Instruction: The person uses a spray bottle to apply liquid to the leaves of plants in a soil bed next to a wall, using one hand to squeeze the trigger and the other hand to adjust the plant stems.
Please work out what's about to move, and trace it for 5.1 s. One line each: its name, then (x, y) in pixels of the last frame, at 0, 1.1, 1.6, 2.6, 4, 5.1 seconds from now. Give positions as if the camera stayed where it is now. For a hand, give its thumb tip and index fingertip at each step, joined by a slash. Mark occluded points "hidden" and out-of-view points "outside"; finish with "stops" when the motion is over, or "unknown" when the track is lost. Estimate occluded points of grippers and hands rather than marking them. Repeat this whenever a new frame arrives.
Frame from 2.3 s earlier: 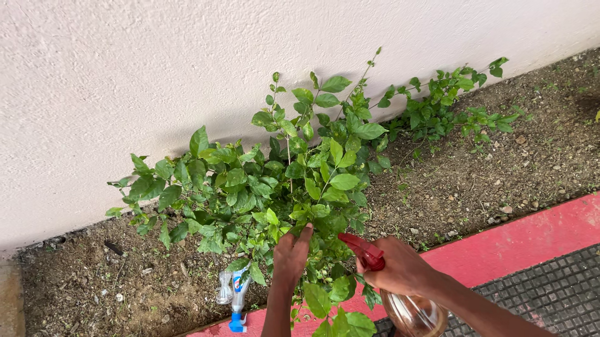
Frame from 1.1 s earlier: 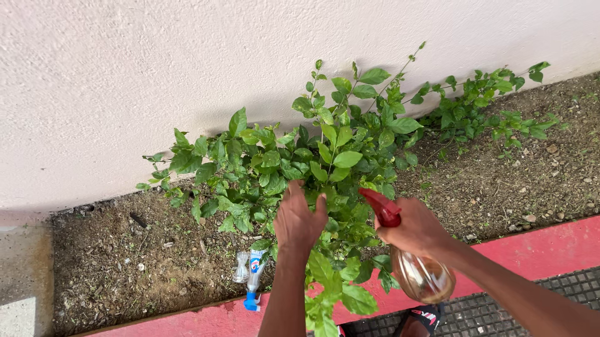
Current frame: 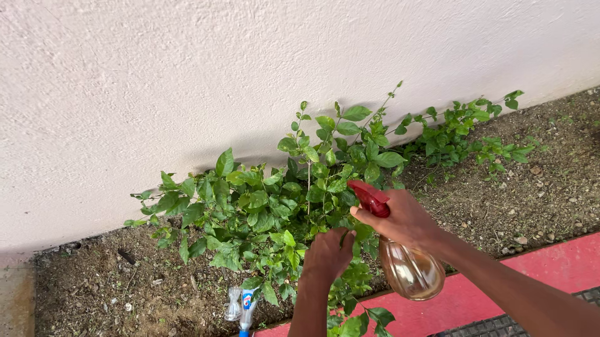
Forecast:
amber spray bottle with red trigger: (401, 249) (414, 255) (416, 255) (432, 288) (422, 290) (425, 296)
left hand: (352, 233)/(348, 243) (316, 209)/(291, 178) (331, 212)/(325, 181) (350, 236)/(340, 214) (329, 227)/(319, 219) (329, 224)/(316, 218)
right hand: (357, 217)/(374, 224) (377, 217)/(392, 227) (377, 217)/(391, 227) (388, 246)/(399, 253) (377, 260)/(381, 268) (381, 265)/(384, 262)

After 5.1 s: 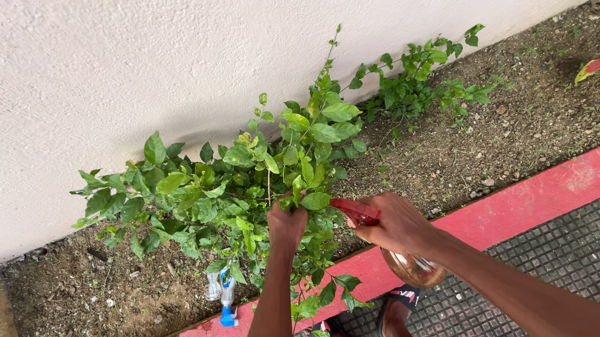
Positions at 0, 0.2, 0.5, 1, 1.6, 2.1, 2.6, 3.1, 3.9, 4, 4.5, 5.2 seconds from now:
amber spray bottle with red trigger: (405, 256) (408, 255) (408, 260) (398, 254) (407, 258) (409, 234) (410, 225) (406, 223) (407, 224) (407, 224) (389, 170) (372, 174)
large green leafy plant: (267, 183) (267, 182) (265, 183) (260, 184) (259, 188) (260, 184) (266, 183) (266, 181) (259, 186) (259, 187) (298, 167) (292, 155)
left hand: (305, 199)/(293, 194) (303, 203)/(290, 195) (301, 198)/(296, 195) (296, 204)/(287, 195) (296, 202)/(289, 201) (279, 200)/(277, 201) (278, 193)/(266, 195) (279, 195)/(274, 190) (270, 182)/(259, 177) (270, 182)/(255, 176) (285, 179)/(266, 153) (299, 176)/(286, 159)
right hand: (359, 232)/(362, 229) (365, 227)/(372, 228) (365, 232)/(366, 228) (362, 231)/(368, 235) (371, 230)/(373, 226) (374, 206)/(377, 198) (369, 187)/(382, 198) (368, 186)/(374, 188) (376, 181)/(374, 190) (377, 181)/(374, 190) (377, 176)/(379, 183) (367, 184)/(372, 190)

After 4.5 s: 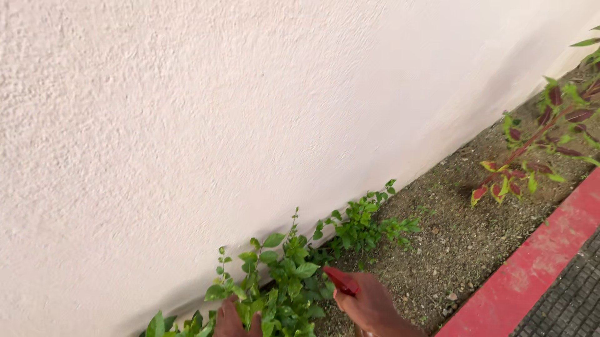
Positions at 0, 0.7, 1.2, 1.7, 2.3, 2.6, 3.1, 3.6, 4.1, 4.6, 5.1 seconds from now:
amber spray bottle with red trigger: (345, 285) (334, 291) (327, 298) (322, 295) (319, 308) (324, 310) (332, 308) (353, 326) outside outside outside
large green leafy plant: (267, 300) (260, 286) (264, 285) (268, 278) (265, 292) (267, 297) (262, 305) (254, 316) (249, 334) outside (245, 334)
left hand: (256, 315)/(233, 293) (270, 307)/(255, 292) (270, 309)/(257, 293) (268, 306)/(258, 289) (264, 321)/(256, 301) (267, 329)/(257, 304) (270, 331)/(257, 311) (279, 334)/(260, 317) outside/(239, 327) outside outside
right hand: (337, 293)/(340, 299) (332, 302)/(339, 307) (324, 305)/(327, 305) (318, 302)/(322, 296) (322, 321)/(326, 317) (323, 324)/(331, 331) (332, 319)/(334, 310) (336, 326)/(340, 322) outside outside outside

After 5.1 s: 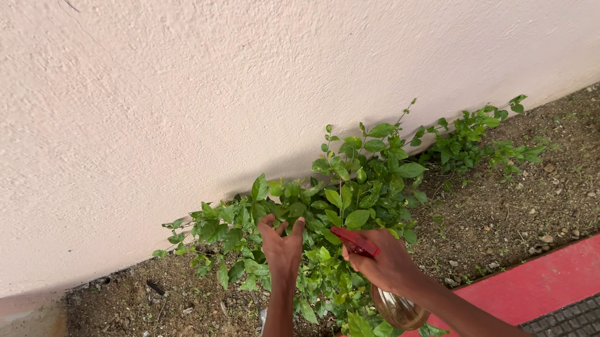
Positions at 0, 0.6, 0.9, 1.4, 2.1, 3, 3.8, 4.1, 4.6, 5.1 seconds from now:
amber spray bottle with red trigger: (391, 292) (402, 298) (406, 302) (406, 306) (387, 298) (371, 294) (370, 291) (368, 286) (371, 295) (380, 304)
left hand: (303, 220)/(271, 213) (318, 228)/(311, 221) (321, 231)/(313, 227) (316, 238)/(310, 227) (313, 241)/(304, 228) (258, 262)/(226, 236) (252, 217)/(210, 215) (246, 210)/(205, 211) (263, 223)/(267, 229) (266, 226)/(271, 231)
right hand: (348, 256)/(350, 260) (361, 262)/(362, 265) (367, 268)/(367, 270) (364, 269)/(367, 273) (342, 263)/(345, 267) (329, 261)/(332, 267) (323, 256)/(327, 256) (326, 252)/(328, 249) (325, 261)/(326, 257) (339, 273)/(343, 278)

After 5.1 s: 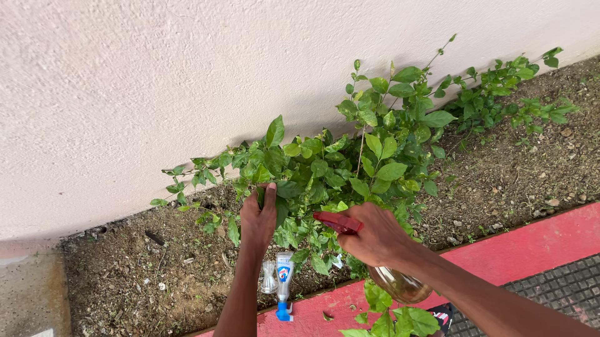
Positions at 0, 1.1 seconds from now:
amber spray bottle with red trigger: (389, 270) (404, 272)

